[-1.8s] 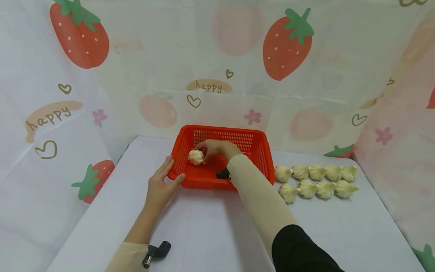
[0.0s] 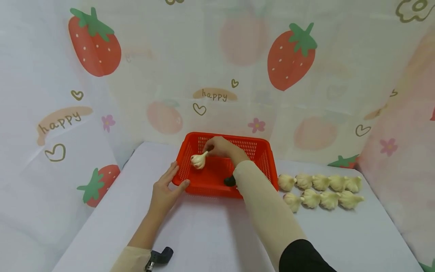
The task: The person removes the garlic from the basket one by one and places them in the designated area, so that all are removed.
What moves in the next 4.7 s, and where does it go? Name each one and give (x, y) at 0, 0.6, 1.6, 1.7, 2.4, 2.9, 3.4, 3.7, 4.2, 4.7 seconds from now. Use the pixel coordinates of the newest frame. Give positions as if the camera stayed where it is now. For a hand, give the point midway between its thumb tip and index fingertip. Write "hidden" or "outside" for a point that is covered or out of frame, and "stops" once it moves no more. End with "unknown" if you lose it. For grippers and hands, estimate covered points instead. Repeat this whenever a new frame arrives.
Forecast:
white garlic bulb: (198, 161) (205, 151) (221, 152) (224, 152) (252, 155) (266, 155) (286, 160) (298, 163) (312, 169) (334, 169)
right hand: (204, 154) (210, 145) (228, 147) (230, 147) (253, 148) (268, 149) (288, 155) (298, 158) (313, 163) (333, 165)

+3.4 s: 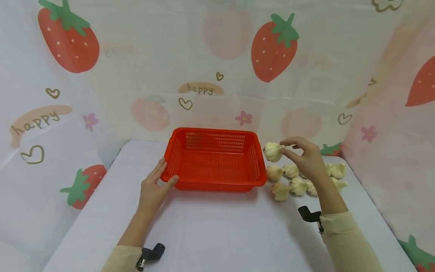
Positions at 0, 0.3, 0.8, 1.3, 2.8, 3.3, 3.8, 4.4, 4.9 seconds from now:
white garlic bulb: (273, 152) (284, 154) (298, 159) (318, 159) (355, 177) (351, 184) (350, 184) stops
right hand: (274, 146) (284, 149) (298, 153) (317, 154) (351, 171) (347, 177) (345, 176) stops

